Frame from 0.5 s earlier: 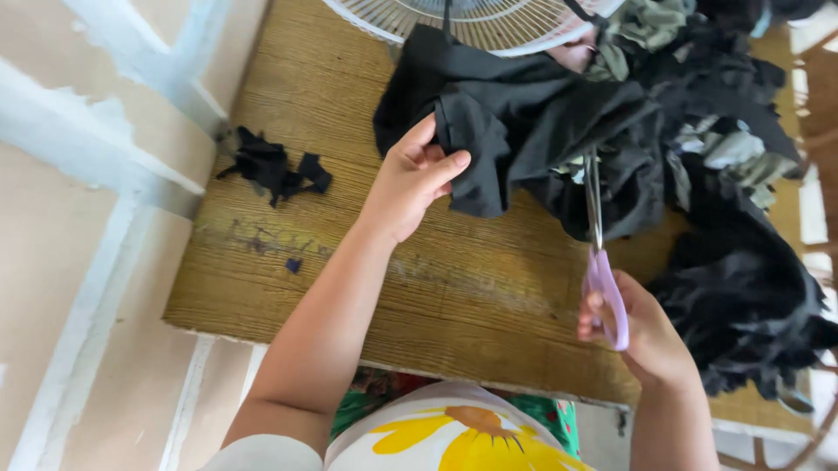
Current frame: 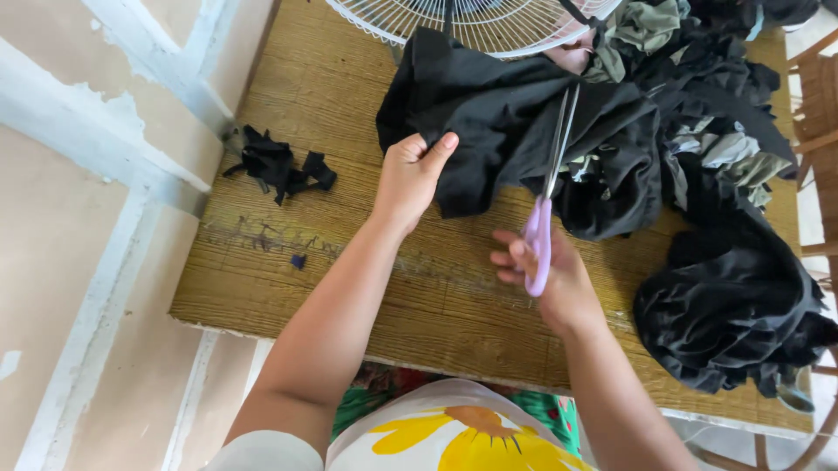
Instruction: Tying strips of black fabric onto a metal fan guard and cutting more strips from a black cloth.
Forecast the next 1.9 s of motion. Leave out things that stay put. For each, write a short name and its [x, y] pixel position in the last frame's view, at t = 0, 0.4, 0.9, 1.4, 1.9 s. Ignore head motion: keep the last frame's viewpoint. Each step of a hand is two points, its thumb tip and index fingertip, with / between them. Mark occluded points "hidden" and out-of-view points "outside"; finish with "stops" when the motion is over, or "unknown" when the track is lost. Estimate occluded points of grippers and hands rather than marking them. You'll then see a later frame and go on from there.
purple-handled scissors: [546, 196] [552, 175] [592, 166] [584, 156] [493, 251]
left hand: [452, 136]/[447, 158] [448, 142]/[463, 159] [459, 144]/[500, 160] [489, 168]/[485, 169] [442, 134]/[441, 120]
right hand: [515, 246]/[516, 226] [499, 218]/[507, 199] [512, 205]/[543, 190] [522, 206]/[549, 190] [512, 295]/[493, 291]

